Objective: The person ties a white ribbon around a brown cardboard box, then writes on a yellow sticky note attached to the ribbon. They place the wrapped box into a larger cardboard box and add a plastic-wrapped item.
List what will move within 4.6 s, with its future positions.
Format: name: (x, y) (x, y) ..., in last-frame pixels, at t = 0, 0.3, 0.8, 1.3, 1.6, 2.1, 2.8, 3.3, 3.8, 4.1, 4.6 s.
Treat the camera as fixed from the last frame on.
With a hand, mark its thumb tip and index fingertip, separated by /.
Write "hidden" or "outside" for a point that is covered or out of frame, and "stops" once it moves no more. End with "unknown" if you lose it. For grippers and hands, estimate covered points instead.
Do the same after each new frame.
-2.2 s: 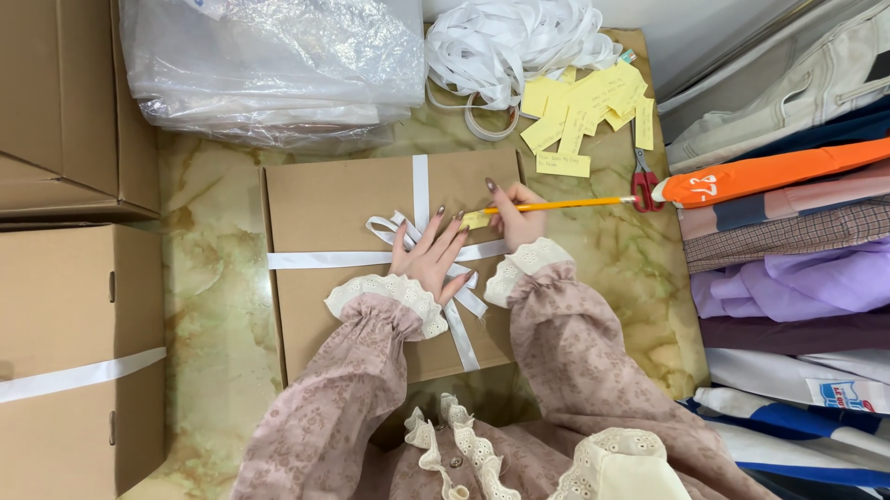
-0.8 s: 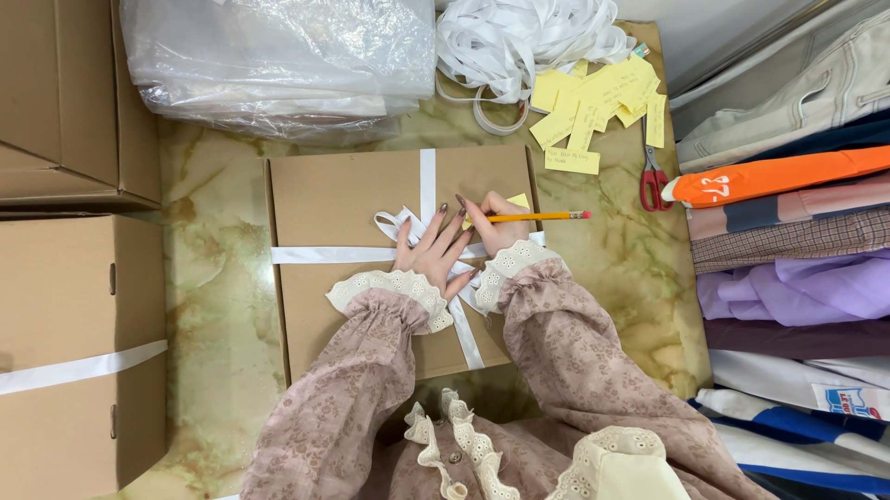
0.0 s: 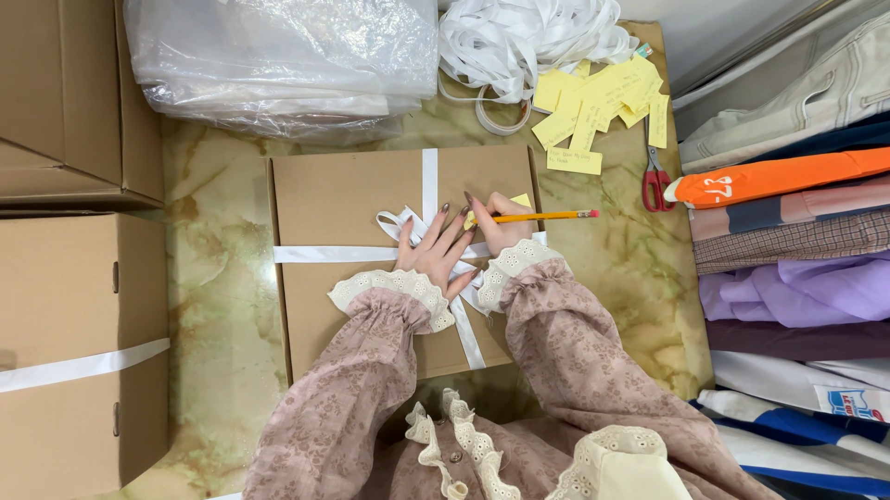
orange pencil: (534, 217) (531, 217) (538, 214) (544, 210) (555, 200) (549, 212) (548, 210) stops
right hand: (473, 202)/(486, 223) (472, 202)/(485, 223) (477, 198)/(490, 222) (482, 195)/(491, 221) (487, 189)/(496, 214) (483, 195)/(494, 216) (484, 193)/(495, 215) (491, 189)/(494, 213) stops

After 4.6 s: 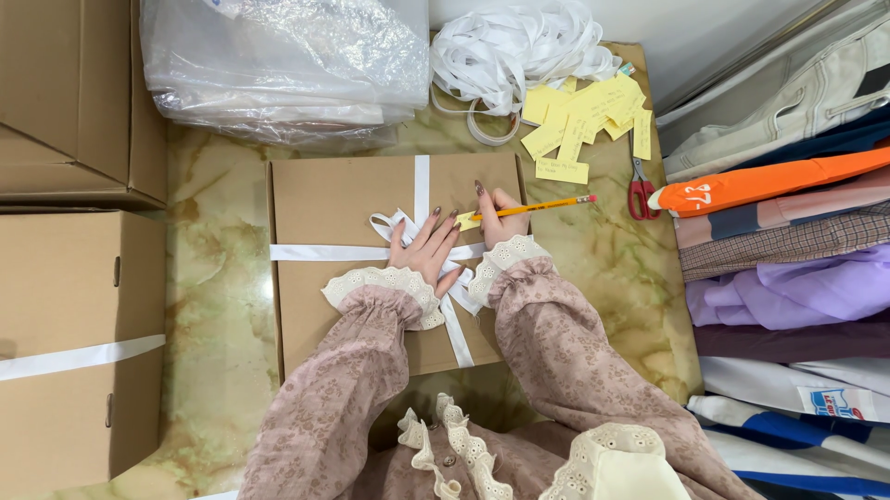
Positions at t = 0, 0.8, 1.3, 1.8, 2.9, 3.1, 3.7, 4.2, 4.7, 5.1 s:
orange pencil: (534, 207) (522, 232) (511, 234) (512, 234) (536, 206) (530, 205) (522, 205) (525, 205) (527, 200) (558, 188)
right hand: (479, 189)/(479, 215) (488, 188)/(481, 182) (487, 193)/(494, 194) (485, 195)/(488, 190) (481, 191)/(481, 216) (476, 194)/(483, 220) (470, 200)/(481, 225) (474, 200)/(484, 225) (474, 199)/(485, 225) (508, 177)/(507, 190)

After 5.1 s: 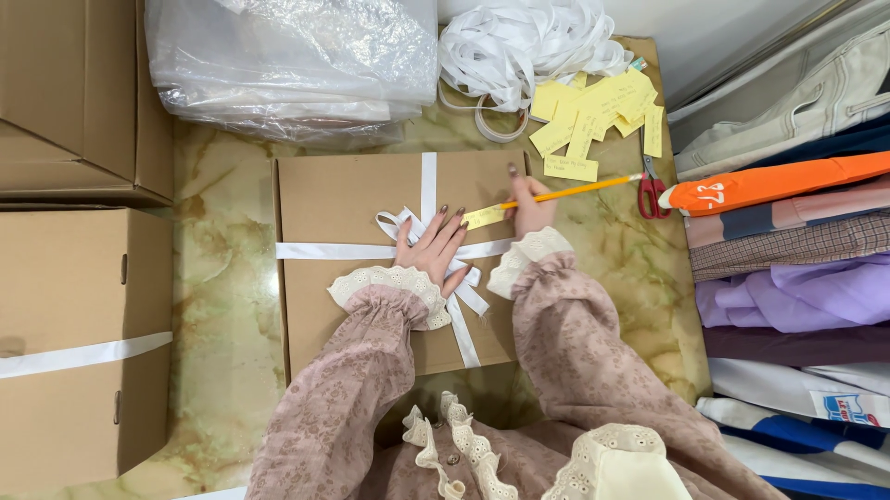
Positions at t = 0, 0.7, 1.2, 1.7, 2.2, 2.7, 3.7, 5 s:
orange pencil: (570, 192) (543, 182) (528, 200) stops
yellow sticky note: (485, 217) (497, 214) (497, 214) (494, 218) (486, 236) (485, 241) (499, 224) (499, 224)
cardboard box tied with white ribbon: (410, 261) (410, 261) (410, 261) (410, 261) (410, 261) (410, 261) (410, 261) (426, 338)
left hand: (469, 267)/(465, 230) (471, 267)/(466, 228) (470, 267)/(466, 230) (470, 268)/(463, 231) (473, 268)/(464, 228) (471, 268)/(465, 232) (330, 278)/(273, 246) (331, 402)/(303, 367)
right hand: (514, 175)/(514, 188) (541, 208)/(551, 215) (539, 198)/(546, 186) (506, 220)/(508, 208) (502, 234)/(498, 227) (501, 241)/(497, 233) (544, 276)/(561, 258) (525, 356)/(544, 340)

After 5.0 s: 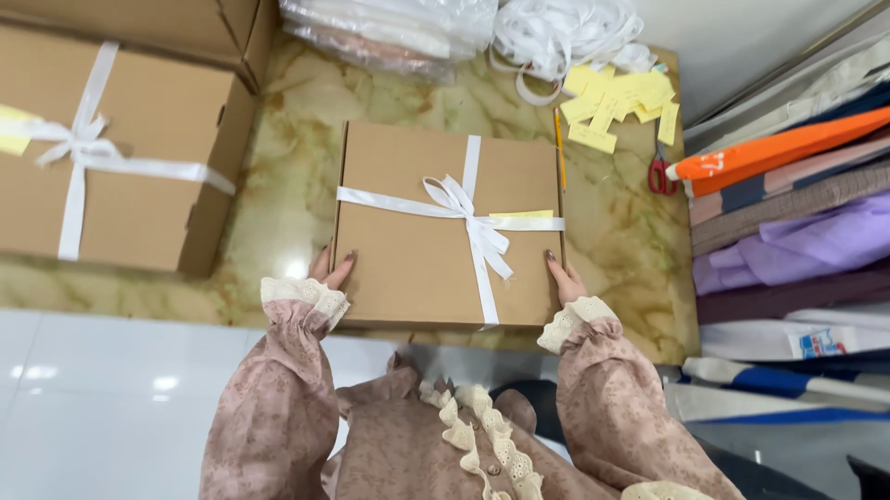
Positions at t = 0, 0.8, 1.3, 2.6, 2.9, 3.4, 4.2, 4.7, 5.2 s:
yellow sticky note: (521, 214) (535, 260) (395, 204) (107, 99) (48, 83) stops
cardboard box tied with white ribbon: (451, 222) (428, 312) (155, 265) (24, 112) (37, 111) (21, 110) stops
left hand: (363, 251)/(340, 234) (275, 357)/(273, 315) outside outside outside outside unknown
right hand: (533, 254)/(551, 259) (511, 385)/(545, 362) (203, 362)/(294, 323) outside/(62, 126) outside/(85, 130) (129, 166)/(195, 158) unknown

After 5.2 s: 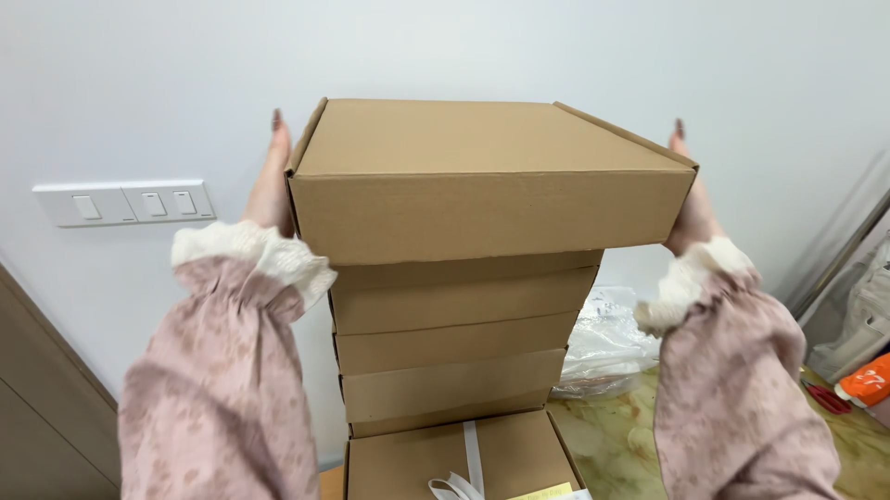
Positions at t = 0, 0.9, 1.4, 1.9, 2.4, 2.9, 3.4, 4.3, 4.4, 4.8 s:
plain cardboard box: (487, 172) (498, 260) (503, 329) (551, 452) outside outside outside (706, 470) (704, 469) (713, 464)
left hand: (276, 118)/(335, 133) (290, 309)/(279, 230) (311, 413)/(303, 349) outside outside outside (704, 478)/(657, 457) (723, 485)/(675, 472) outside/(688, 498) outside
right hand: (708, 131)/(639, 148) (752, 324)/(710, 303) (739, 418)/(715, 398) outside/(783, 486) outside outside (864, 486)/(845, 470) (866, 464)/(859, 451) (884, 486)/(881, 481) outside

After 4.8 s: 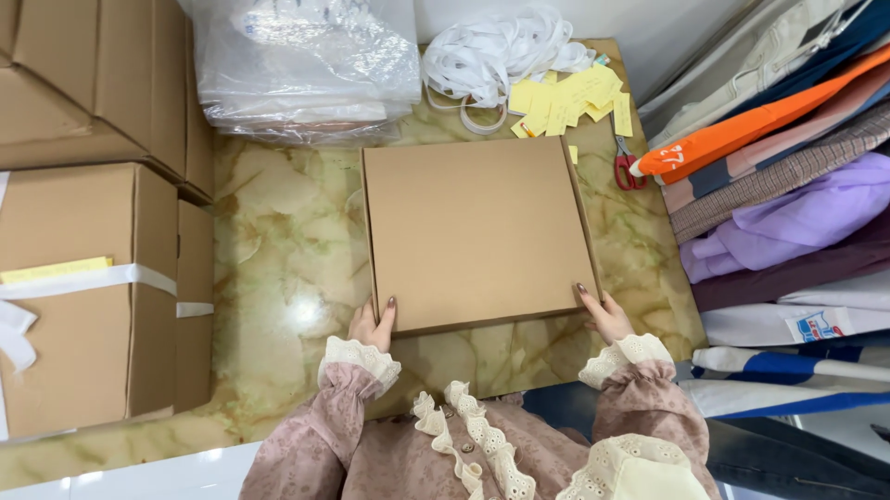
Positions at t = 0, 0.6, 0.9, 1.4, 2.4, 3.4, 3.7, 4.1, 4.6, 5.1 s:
plain cardboard box: (477, 231) (483, 228) (486, 229) (483, 234) (473, 209) (513, 177) (520, 177) (527, 166) (530, 159) (516, 157)
left hand: (394, 301)/(375, 296) (396, 295)/(380, 293) (395, 290)/(378, 289) (413, 299)/(380, 316) (345, 164)/(348, 162) (423, 120)/(400, 97) (418, 192)/(396, 157) (410, 237)/(401, 196) (407, 234)/(401, 194) (403, 213)/(386, 197)
right hand: (575, 288)/(591, 286) (584, 279)/(593, 281) (586, 277)/(611, 284) (600, 281)/(619, 288) (663, 130)/(738, 63) (698, 101)/(719, 122) (721, 91)/(741, 111) (712, 82)/(719, 103) (646, 111)/(699, 87) (611, 67)/(675, 26)

